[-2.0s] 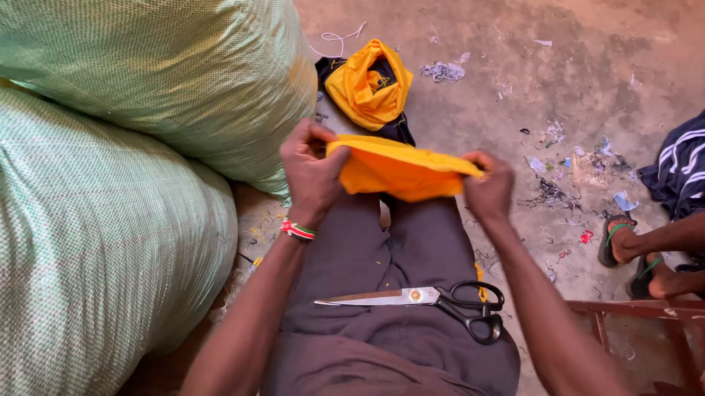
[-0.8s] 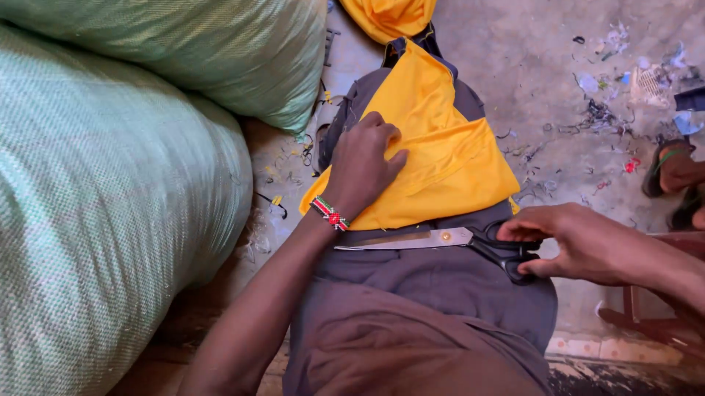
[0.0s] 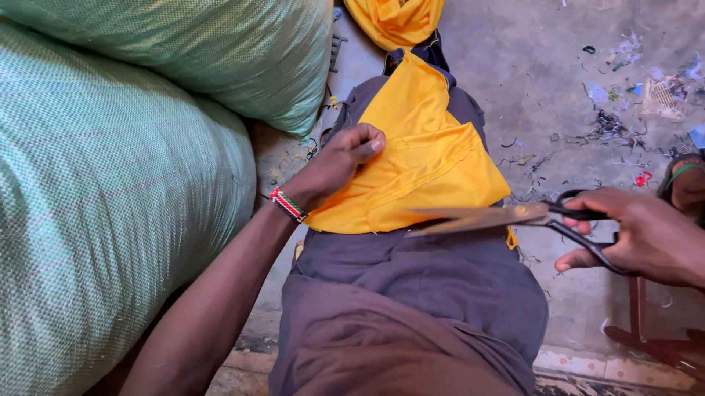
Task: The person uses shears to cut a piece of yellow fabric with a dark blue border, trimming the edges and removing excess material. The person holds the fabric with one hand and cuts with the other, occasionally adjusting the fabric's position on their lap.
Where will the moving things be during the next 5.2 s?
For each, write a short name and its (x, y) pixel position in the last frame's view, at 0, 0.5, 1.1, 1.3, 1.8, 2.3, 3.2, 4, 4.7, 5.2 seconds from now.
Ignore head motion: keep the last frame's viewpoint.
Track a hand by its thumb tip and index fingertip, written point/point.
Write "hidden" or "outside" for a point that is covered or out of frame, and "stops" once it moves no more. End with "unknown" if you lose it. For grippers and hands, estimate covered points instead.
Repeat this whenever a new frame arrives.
yellow and navy garment: (416, 160) (416, 165) (416, 165) (416, 164) (420, 169) (417, 164) (421, 167) (413, 163) (409, 165) (395, 156)
black-handled shears: (522, 213) (519, 181) (515, 182) (513, 181) (485, 178) (520, 175) (502, 180) (495, 174) (472, 169) (429, 77)
left hand: (378, 145)/(380, 152) (387, 156)/(388, 154) (361, 132)/(366, 133) (365, 127)/(370, 133) (384, 125)/(388, 128) (386, 143)/(400, 123) (390, 149)/(390, 151) (373, 148)/(374, 149) (360, 138)/(364, 137) (336, 185)/(331, 165)
right hand: (569, 274)/(571, 212) (534, 236)/(568, 228) (524, 234)/(568, 236) (526, 238)/(562, 224) (504, 234)/(546, 213) (537, 231)/(574, 208) (519, 230)/(559, 212) (509, 225)/(543, 206) (530, 209)/(521, 202) (426, 141)/(454, 134)

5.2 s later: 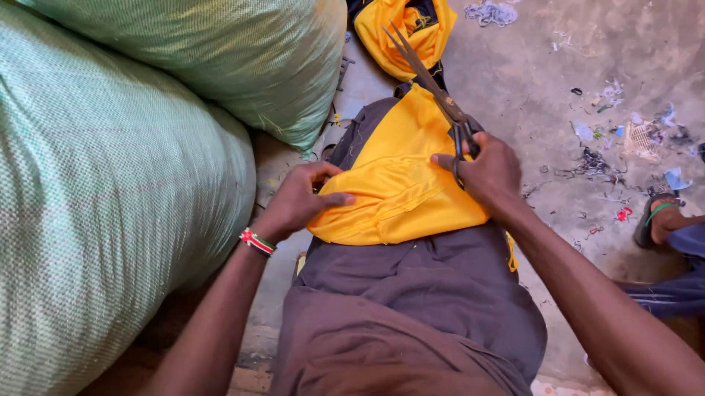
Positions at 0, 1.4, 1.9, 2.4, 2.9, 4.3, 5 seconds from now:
yellow and navy garment: (408, 176) (394, 160) (397, 174) (401, 170) (410, 170) (406, 168) (406, 165)
black-handled shears: (449, 106) (468, 153) (444, 168) (440, 162) (462, 162) (484, 198) (488, 201)
left hand: (349, 200)/(345, 179) (303, 148)/(314, 145) (359, 176)/(357, 171) (359, 188)/(361, 182) (370, 179)/(372, 176) (367, 183)/(368, 182) (352, 182)/(358, 179)
right hand: (438, 164)/(464, 160) (462, 218)/(474, 205) (457, 225)/(475, 211) (467, 218)/(471, 202) (487, 219)/(496, 204) (531, 252)/(564, 224) (526, 263)/(564, 239)

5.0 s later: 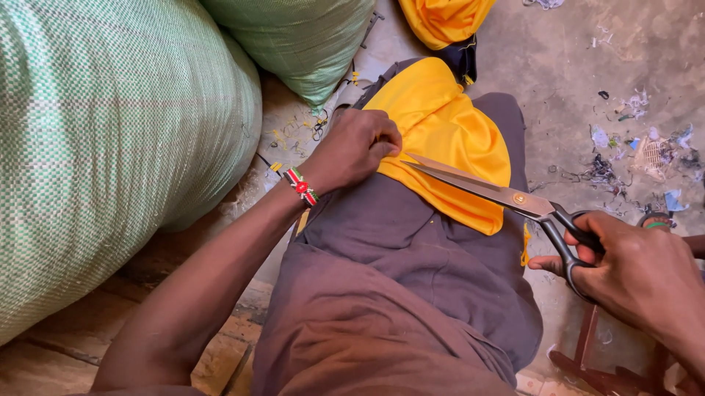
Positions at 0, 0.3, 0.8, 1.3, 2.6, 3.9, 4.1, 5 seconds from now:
yellow and navy garment: (445, 143) (447, 140) (444, 140) (434, 153) (434, 153) (538, 175) (526, 160) (525, 173)
black-handled shears: (519, 199) (520, 194) (493, 185) (528, 180) (509, 154) (703, 210) (635, 141) outside
left hand: (387, 148)/(394, 147) (385, 145)/(388, 148) (388, 146)/(391, 144) (287, 142)/(291, 111) (302, 152)/(311, 115) (475, 96)/(496, 71) (554, 153)/(601, 129) (446, 93)/(464, 69)
right hand: (543, 269)/(589, 253) (537, 266)/(592, 259) (554, 249)/(560, 226) (537, 245)/(590, 239) (520, 216)/(569, 217) (638, 246)/(665, 244) (552, 198)/(586, 177) (635, 239)/(664, 241)

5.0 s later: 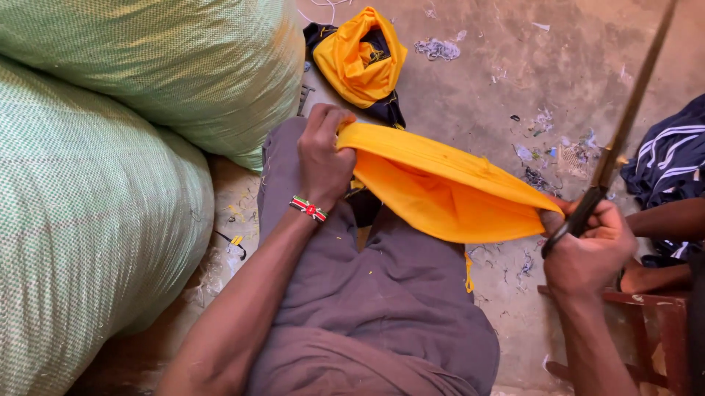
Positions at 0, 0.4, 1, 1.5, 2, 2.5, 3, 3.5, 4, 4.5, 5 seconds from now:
yellow and navy garment: (441, 185) (450, 213) (422, 191) (424, 192) (435, 190) (431, 188) (423, 190) (446, 199) (478, 163) (391, 162) (372, 156)
black-handled shears: (608, 163) (547, 198) (531, 263) (549, 296) (550, 293) (565, 284) (450, 140) (514, 148) (624, 129) (477, 172) (410, 140)
left hand: (344, 140)/(350, 119) (443, 209)/(460, 178) (462, 225)/(467, 220) (473, 231)/(476, 221) (483, 232)/(485, 227) (468, 212)/(478, 206) (474, 271)/(474, 274) (396, 192)/(394, 183) (357, 96)/(365, 88) (276, 204)/(279, 198) (300, 207)/(290, 207)
right hand: (550, 216)/(570, 212) (524, 242)/(538, 237) (521, 304)/(550, 300) (544, 339)/(575, 331) (565, 338)/(598, 345) (553, 329)/(586, 338) (444, 192)/(470, 179) (476, 191)/(503, 199) (581, 196)/(608, 184) (467, 226)/(483, 218) (408, 186)/(425, 186)

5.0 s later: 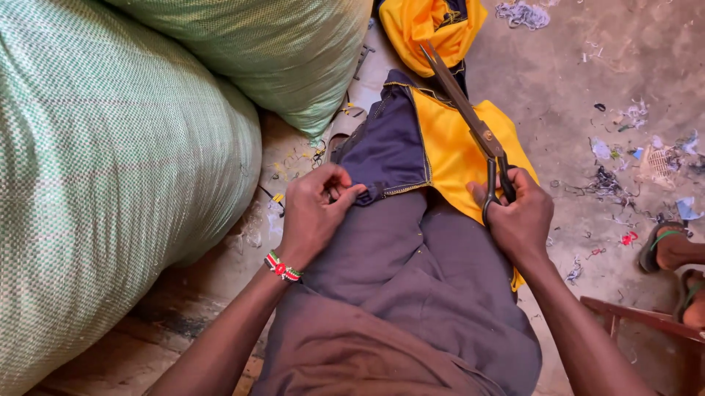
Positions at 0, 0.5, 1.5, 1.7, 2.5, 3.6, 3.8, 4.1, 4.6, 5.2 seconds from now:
yellow and navy garment: (441, 148) (431, 143) (434, 146) (439, 142) (426, 160) (433, 160) (432, 158) (430, 159) (432, 157) (439, 156)
black-handled shears: (486, 137) (479, 134) (478, 135) (474, 133) (493, 206) (496, 199) (504, 214) (503, 226) (494, 221) (505, 212)
left hand: (361, 190)/(350, 189) (372, 181)/(359, 195) (362, 157)/(361, 149) (386, 187)/(374, 168) (369, 197)/(368, 196) (359, 204)/(369, 192) (364, 204)/(372, 189) (360, 200)/(364, 200) (355, 201)/(358, 201) (365, 176)/(369, 177)
right hand: (472, 186)/(491, 189) (466, 186)/(492, 188) (470, 185)/(495, 186) (471, 182)/(497, 186) (557, 265)/(564, 230) (527, 256)/(576, 260) (526, 276)/(581, 274) (529, 282)/(578, 281) (556, 268)/(567, 249) (523, 271)/(569, 269)

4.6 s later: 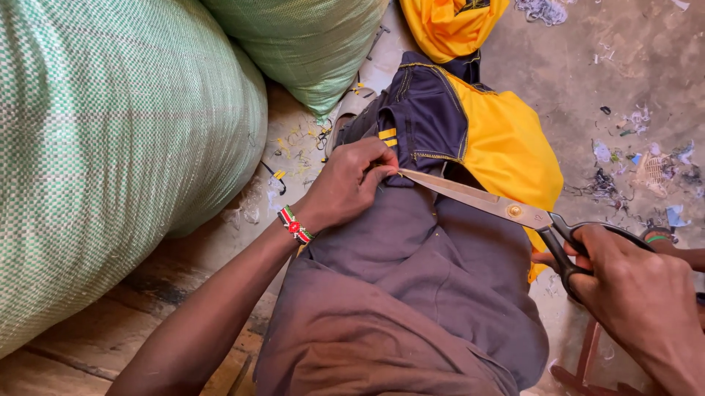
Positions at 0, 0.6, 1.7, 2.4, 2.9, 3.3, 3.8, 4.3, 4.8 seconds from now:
black-handled shears: (514, 211) (525, 204) (520, 196) (534, 205) (527, 199) (537, 203) (535, 199) (523, 192) (507, 167)
left hand: (384, 171)/(388, 171) (393, 150)/(397, 151) (388, 149)/(392, 150) (405, 148)/(411, 145) (400, 152)/(401, 150) (405, 155)/(422, 137) (410, 147)/(408, 144) (399, 149)/(401, 144) (350, 145)/(355, 143)
right hand: (572, 263)/(586, 245) (537, 263)/(584, 265) (536, 249)/(593, 259) (559, 254)/(602, 270) (587, 258)/(591, 230) (561, 253)/(601, 258) (568, 248)/(603, 258) (574, 244)/(594, 231) (514, 224)/(555, 208)

